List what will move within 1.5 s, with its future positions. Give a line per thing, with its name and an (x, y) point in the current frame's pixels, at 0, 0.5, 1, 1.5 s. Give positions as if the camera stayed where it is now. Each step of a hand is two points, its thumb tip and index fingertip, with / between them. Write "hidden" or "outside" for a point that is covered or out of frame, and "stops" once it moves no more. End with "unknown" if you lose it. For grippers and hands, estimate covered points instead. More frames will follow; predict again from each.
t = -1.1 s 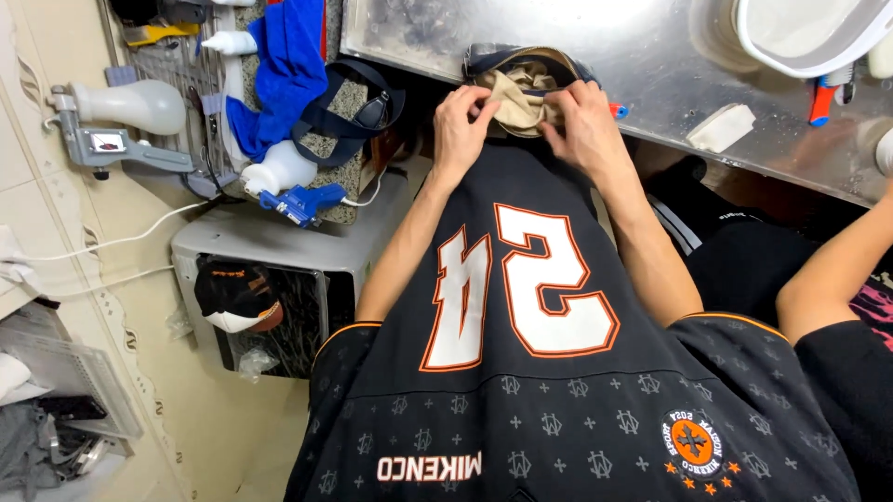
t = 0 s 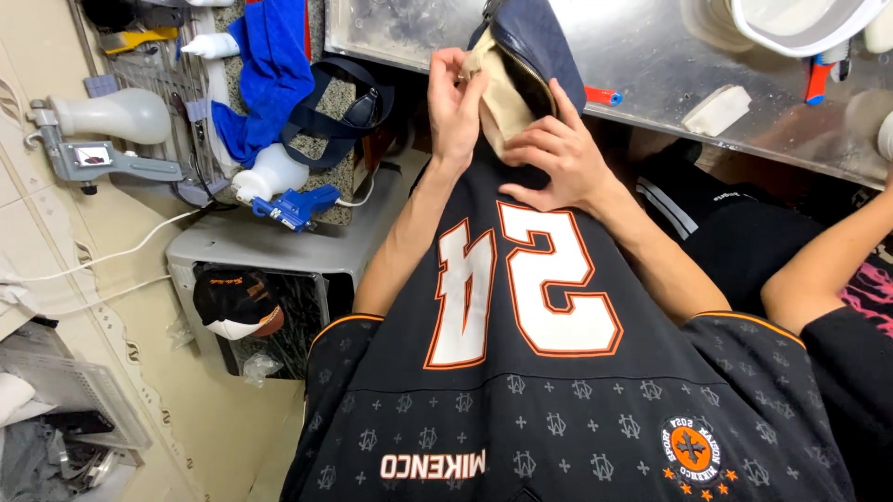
left hand: (486, 75)/(469, 63) (530, 36)/outside (483, 33)/(478, 25) (493, 23)/(493, 3)
right hand: (510, 175)/(513, 162) (553, 23)/(559, 14) (583, 32)/(607, 9) (579, 28)/(578, 48)

